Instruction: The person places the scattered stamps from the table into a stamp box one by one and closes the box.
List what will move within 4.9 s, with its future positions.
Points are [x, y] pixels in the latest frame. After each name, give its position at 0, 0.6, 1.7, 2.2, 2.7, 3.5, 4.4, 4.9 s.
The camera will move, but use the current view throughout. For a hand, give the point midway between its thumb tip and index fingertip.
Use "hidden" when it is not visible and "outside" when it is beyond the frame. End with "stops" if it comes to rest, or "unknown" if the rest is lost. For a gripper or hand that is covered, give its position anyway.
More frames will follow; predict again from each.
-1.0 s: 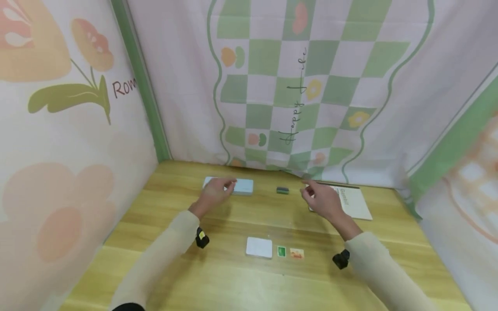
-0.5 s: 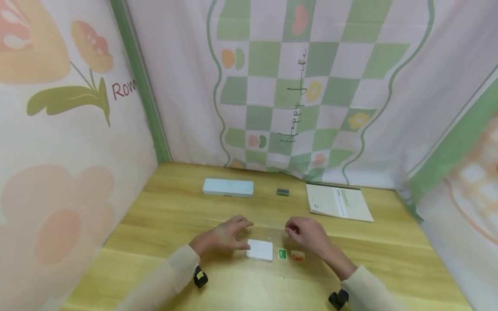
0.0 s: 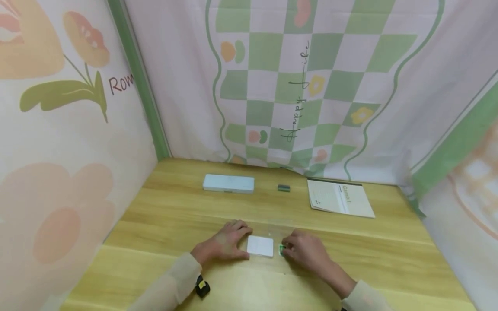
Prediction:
green stamp: [282, 250] [282, 250] [281, 249] [282, 248] [281, 247] [257, 242] [252, 243] [252, 243]
right hand: [293, 247] [293, 250] [292, 248] [293, 250] [289, 247] [269, 239] stops

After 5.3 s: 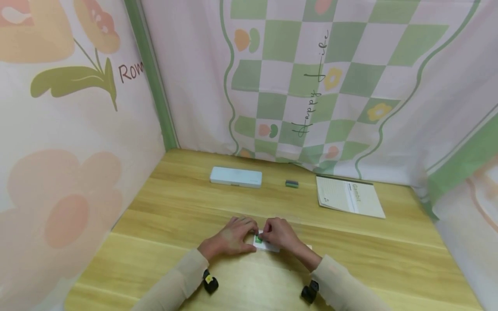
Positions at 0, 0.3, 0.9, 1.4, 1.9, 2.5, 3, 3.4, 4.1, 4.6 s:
right hand: [273, 235] [275, 234] [306, 232] [313, 245] [315, 246] stops

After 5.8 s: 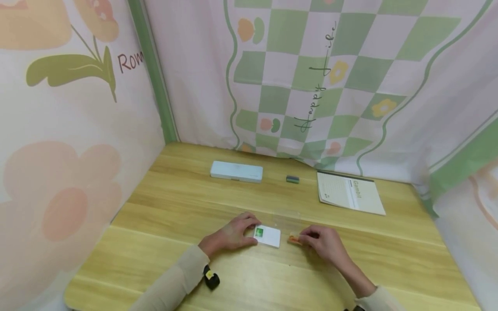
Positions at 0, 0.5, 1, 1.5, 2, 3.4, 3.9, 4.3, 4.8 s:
orange stamp: [295, 239] [289, 234] [282, 232] [278, 232] [272, 234] stops
right hand: [310, 236] [305, 231] [298, 229] [295, 228] [289, 230] stops

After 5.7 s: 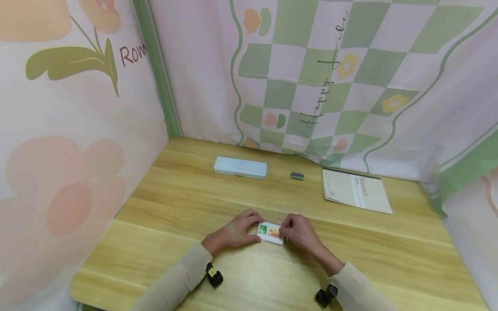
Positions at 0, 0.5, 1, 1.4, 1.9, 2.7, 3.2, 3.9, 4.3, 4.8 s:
clear plastic box lid: [288, 217] [288, 217] [288, 217] [288, 217] [288, 217] [290, 218] [290, 217] [274, 229] stops
right hand: [292, 230] [292, 230] [292, 229] [296, 221] [307, 212] [306, 215] [304, 218] [287, 234] stops

